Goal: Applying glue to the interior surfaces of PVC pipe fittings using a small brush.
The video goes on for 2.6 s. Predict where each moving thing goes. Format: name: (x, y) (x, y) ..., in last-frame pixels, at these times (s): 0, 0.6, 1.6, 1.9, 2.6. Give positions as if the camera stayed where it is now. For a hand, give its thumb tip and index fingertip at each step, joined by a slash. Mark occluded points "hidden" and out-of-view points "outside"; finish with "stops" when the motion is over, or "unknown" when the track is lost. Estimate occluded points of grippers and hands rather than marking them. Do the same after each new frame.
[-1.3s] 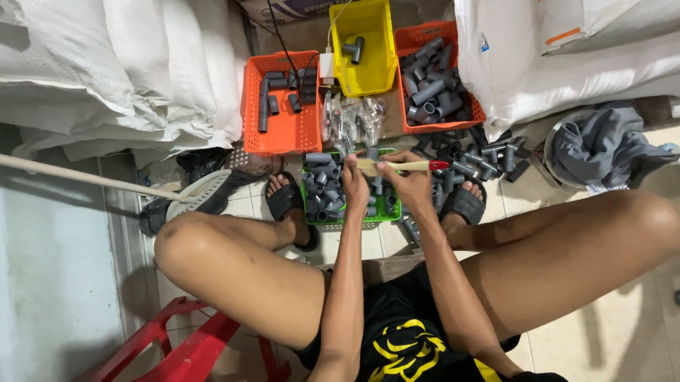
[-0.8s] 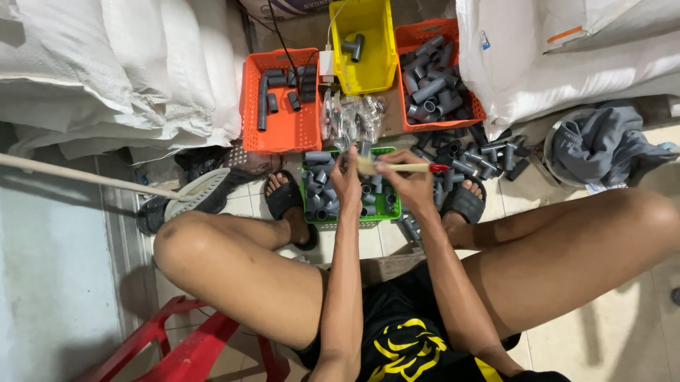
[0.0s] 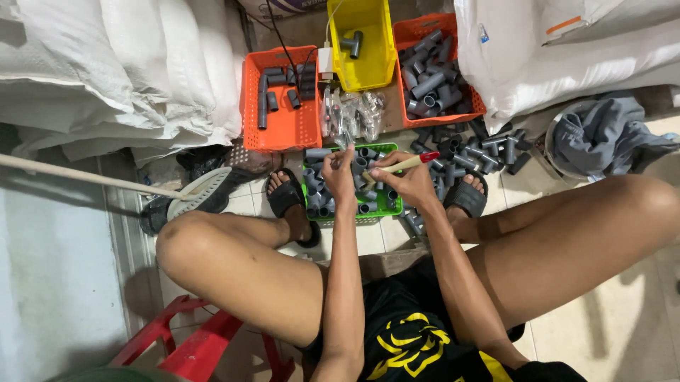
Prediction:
small paintbrush with red-tipped wooden handle: (401, 167) (407, 160) (398, 168) (410, 159) (422, 156)
gray PVC pipe fitting: (337, 162) (352, 168) stops
left hand: (351, 147)/(346, 157) (351, 151)/(354, 149) (350, 145)/(359, 156) (346, 148)/(360, 158) (338, 152)/(350, 158)
right hand: (371, 174)/(378, 167) (385, 155)/(391, 151) (374, 162)/(380, 161) (381, 157)/(390, 153) (404, 146)/(410, 146)

